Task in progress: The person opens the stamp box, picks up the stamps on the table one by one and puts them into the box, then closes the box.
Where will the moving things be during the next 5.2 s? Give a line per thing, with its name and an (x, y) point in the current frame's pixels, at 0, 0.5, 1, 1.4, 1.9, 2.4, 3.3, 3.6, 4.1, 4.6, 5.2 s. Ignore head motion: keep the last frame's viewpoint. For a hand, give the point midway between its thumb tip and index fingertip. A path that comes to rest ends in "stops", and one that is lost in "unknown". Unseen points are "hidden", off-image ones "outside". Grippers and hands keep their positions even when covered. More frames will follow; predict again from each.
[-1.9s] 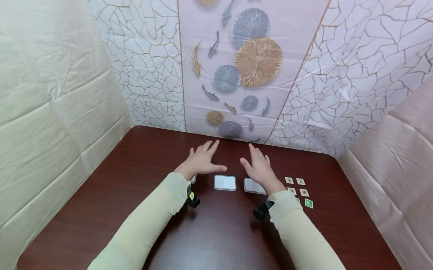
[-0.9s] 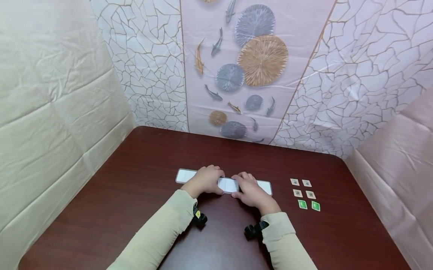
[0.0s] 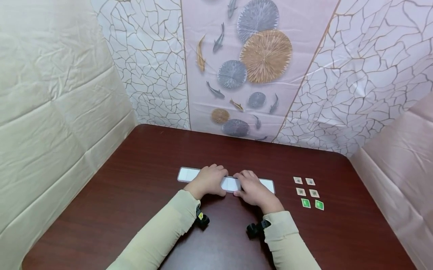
clear plastic box lid: (231, 184) (233, 181) (240, 173) (242, 169) (234, 164) (232, 165) stops
left hand: (229, 184) (229, 183) (228, 184) (228, 184) (228, 184) (227, 184) (227, 185) (228, 185) (238, 181) (254, 184) (258, 190)
right hand: (237, 184) (240, 181) (249, 175) (251, 169) (243, 164) (240, 164) (238, 160) (247, 160) (264, 176) (267, 186) (267, 191)

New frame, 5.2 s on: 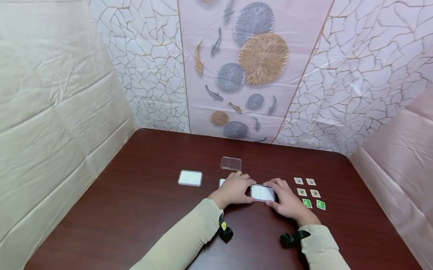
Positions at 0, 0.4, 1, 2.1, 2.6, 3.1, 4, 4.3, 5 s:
clear plastic box lid: (262, 193) (263, 193) (262, 192) (267, 174) (263, 169) (260, 166) stops
left hand: (259, 191) (258, 191) (258, 190) (258, 191) (258, 191) (258, 191) (253, 182) (238, 181) (196, 174)
right hand: (268, 191) (268, 191) (268, 191) (272, 174) (268, 169) (265, 167) (268, 163) (256, 168) (213, 176)

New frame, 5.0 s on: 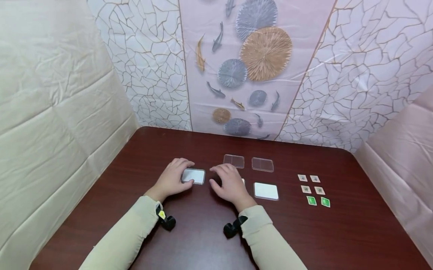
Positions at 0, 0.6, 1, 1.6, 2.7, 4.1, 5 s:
clear plastic box lid: (194, 176) (194, 177) (194, 177) (205, 169) (203, 159) stops
left hand: (199, 172) (195, 175) (195, 174) (194, 174) (193, 180) (194, 180) (207, 175)
right hand: (215, 174) (203, 176) (203, 177) (214, 169) (205, 160) (197, 162) (260, 165)

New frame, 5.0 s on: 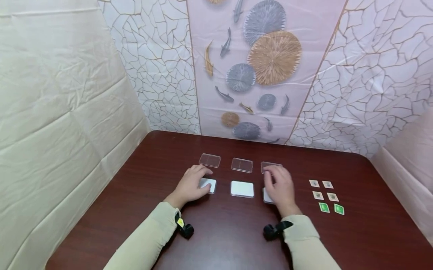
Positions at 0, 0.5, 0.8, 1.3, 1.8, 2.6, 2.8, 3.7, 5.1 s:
beige postage stamp: (314, 183) (314, 183) (314, 183) (315, 183) (315, 185) (310, 180) (301, 179) (277, 190) (270, 193)
left hand: (215, 178) (246, 184) (263, 191) (271, 193) stops
right hand: (269, 170) (313, 173) (319, 178) (319, 180) (318, 182) (315, 177) (307, 177) (280, 187) (273, 190)

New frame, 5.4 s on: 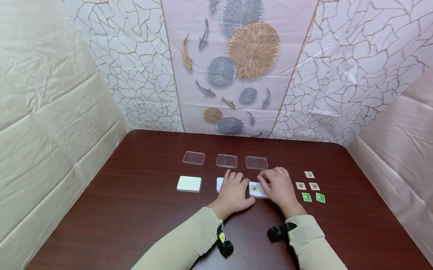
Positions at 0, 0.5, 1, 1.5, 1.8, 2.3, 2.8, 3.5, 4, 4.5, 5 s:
beige postage stamp: hidden hidden (311, 174) (310, 175) (309, 174) (308, 174) (308, 173) (308, 174) (305, 171) (295, 173) (277, 182)
right hand: (263, 176) (307, 166) (312, 169) (312, 171) (313, 172) (312, 172) (311, 173) (310, 172) (307, 170) (298, 168) (279, 179)

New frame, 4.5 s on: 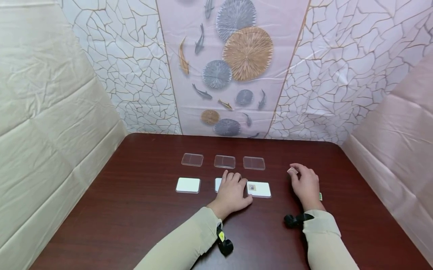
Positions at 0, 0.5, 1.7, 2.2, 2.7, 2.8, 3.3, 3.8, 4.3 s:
beige postage stamp: (292, 172) (274, 181) (263, 188) stops
left hand: (252, 189) (252, 189) (252, 188) (248, 185) (224, 182) (221, 182) stops
right hand: (294, 167) (276, 178) (264, 185) (276, 181) (305, 188) (308, 190) (307, 193) (305, 192) (303, 188)

